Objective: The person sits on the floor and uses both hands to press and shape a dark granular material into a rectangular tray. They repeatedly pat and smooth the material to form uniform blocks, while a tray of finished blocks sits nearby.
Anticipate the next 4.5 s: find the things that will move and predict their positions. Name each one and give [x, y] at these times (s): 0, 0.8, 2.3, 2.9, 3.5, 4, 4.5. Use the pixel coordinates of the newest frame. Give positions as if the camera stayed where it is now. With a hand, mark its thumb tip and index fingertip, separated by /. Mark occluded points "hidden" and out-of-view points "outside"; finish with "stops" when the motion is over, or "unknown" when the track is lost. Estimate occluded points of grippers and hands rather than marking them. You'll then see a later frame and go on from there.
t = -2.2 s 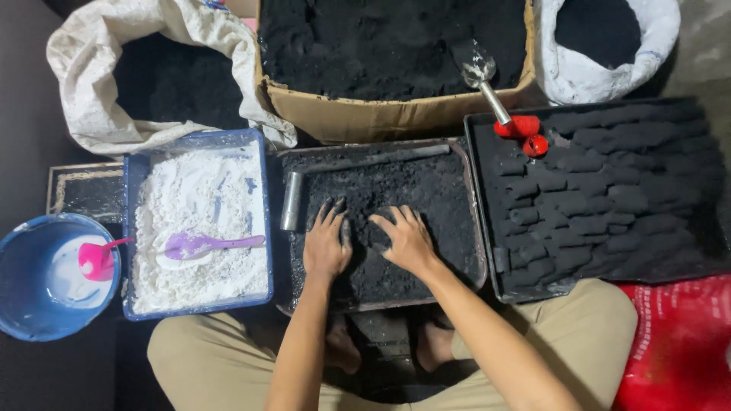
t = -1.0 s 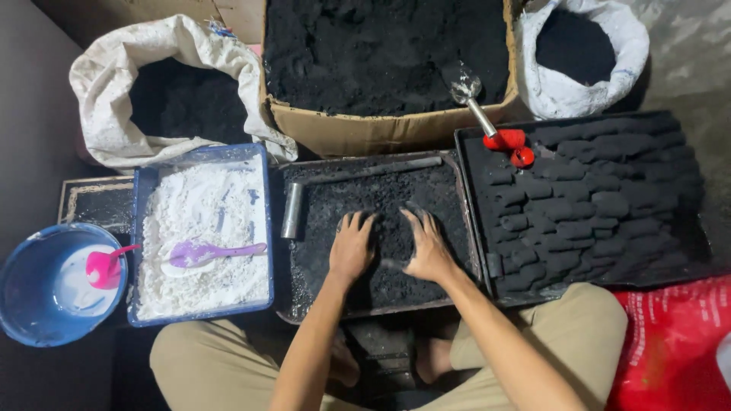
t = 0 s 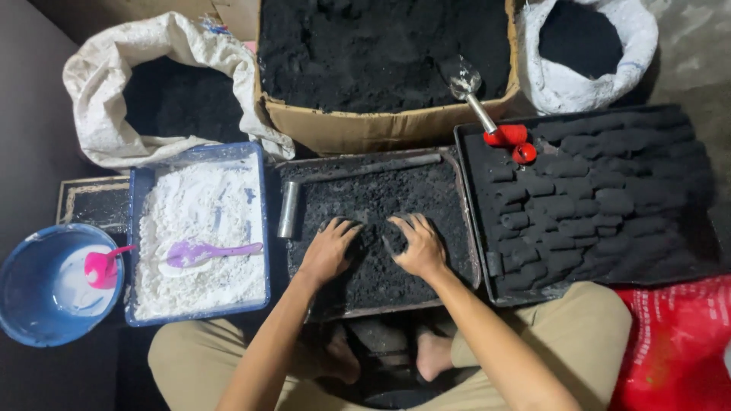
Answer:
left hand: [349, 258]/[358, 231] [367, 243]/[368, 219] [354, 221]/[359, 213] [359, 217]/[350, 220] [355, 241]/[340, 209] [347, 235]/[344, 212] [346, 233]/[344, 218]
right hand: [395, 247]/[390, 220] [395, 244]/[395, 216] [395, 242]/[397, 216] [395, 241]/[397, 216] [394, 233]/[402, 216] [351, 257]/[355, 221] [380, 229]/[377, 213]

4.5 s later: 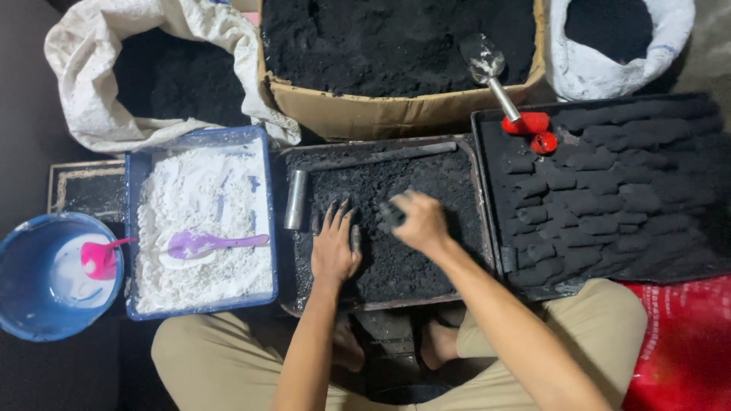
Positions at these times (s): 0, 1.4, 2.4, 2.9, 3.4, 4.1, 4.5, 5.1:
right hand: [391, 221]/[389, 204] [397, 236]/[407, 192] [422, 192]/[423, 188] [407, 187]/[408, 184] [390, 209]/[388, 197] [404, 200]/[403, 196] [379, 239]/[385, 185] [395, 220]/[396, 200]

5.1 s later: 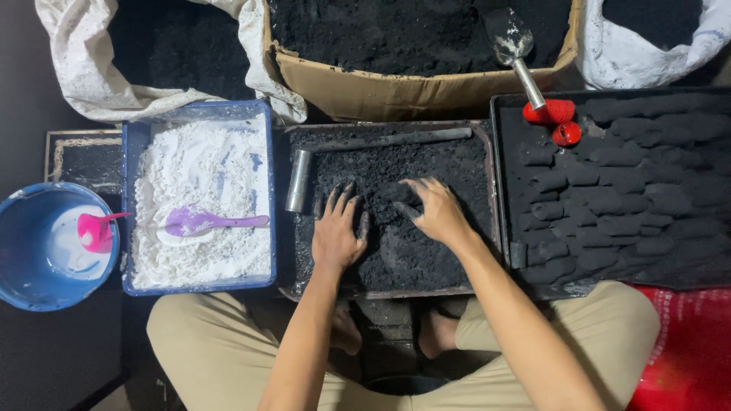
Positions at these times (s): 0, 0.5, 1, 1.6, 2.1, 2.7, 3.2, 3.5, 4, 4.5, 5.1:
black granular charcoal mixture: [393, 212] [392, 211] [395, 211] [389, 212] [388, 213] [393, 216] [397, 213] [399, 223] [402, 225] [398, 213] [407, 219]
left hand: [367, 213]/[358, 199] [368, 213]/[358, 198] [369, 213]/[359, 198] [367, 213]/[359, 198] [367, 215]/[358, 200] [367, 217]/[353, 191] [411, 232]/[371, 177] [405, 235]/[397, 192] [388, 228]/[381, 199] [377, 220]/[372, 177] [396, 217]/[380, 179]
right hand: [402, 209]/[404, 187] [416, 204]/[409, 186] [435, 199]/[436, 183] [396, 197]/[387, 186] [398, 224]/[413, 185] [387, 247]/[404, 187] [412, 232]/[408, 186] [412, 231]/[406, 201] [423, 227]/[421, 200] [419, 187]/[434, 165] [413, 234]/[446, 185]

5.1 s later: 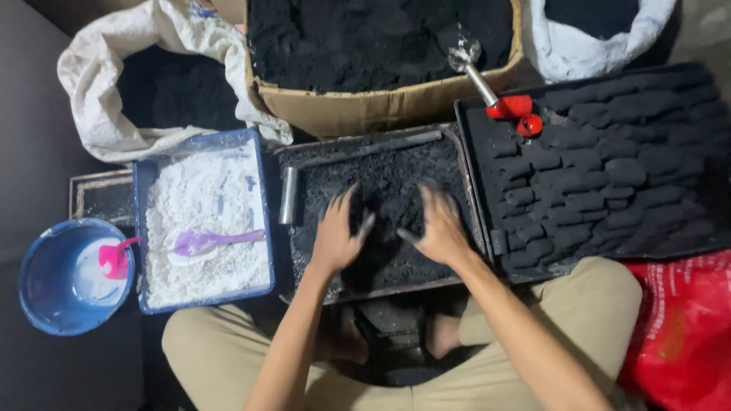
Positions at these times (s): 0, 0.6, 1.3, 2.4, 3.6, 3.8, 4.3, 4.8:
left hand: [374, 215]/[357, 184] [374, 237]/[364, 206] [359, 208]/[361, 189] [361, 199]/[357, 167] [384, 257]/[378, 199] [374, 242]/[374, 203] [363, 230]/[354, 202] [370, 213]/[365, 205]
right hand: [395, 231]/[419, 183] [387, 224]/[388, 201] [406, 208]/[390, 182] [402, 185]/[400, 171] [402, 250]/[375, 205] [403, 242]/[385, 213] [409, 212]/[401, 183] [407, 205]/[408, 180]

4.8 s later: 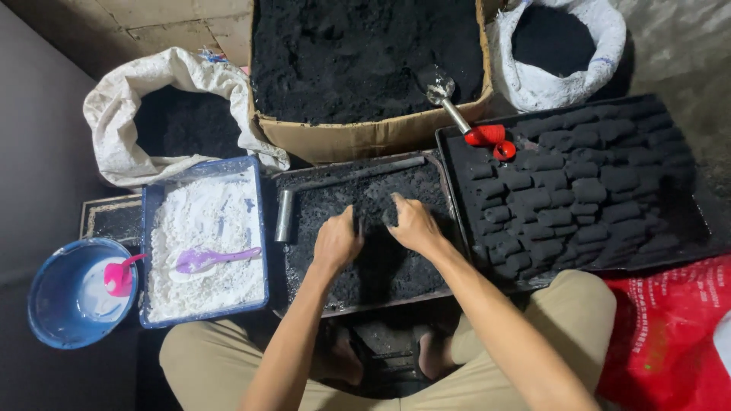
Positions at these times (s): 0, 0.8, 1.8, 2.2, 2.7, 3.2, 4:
left hand: [359, 230]/[355, 222] [360, 215]/[353, 224] [363, 258]/[341, 212] [339, 253]/[331, 213] [387, 238]/[357, 202] [388, 242]/[378, 208] [245, 252]/[246, 234]
right hand: [393, 222]/[393, 199] [388, 228]/[386, 207] [383, 255]/[393, 202] [384, 251]/[389, 214] [389, 251]/[387, 216] [389, 253]/[391, 208] [387, 256]/[388, 214]

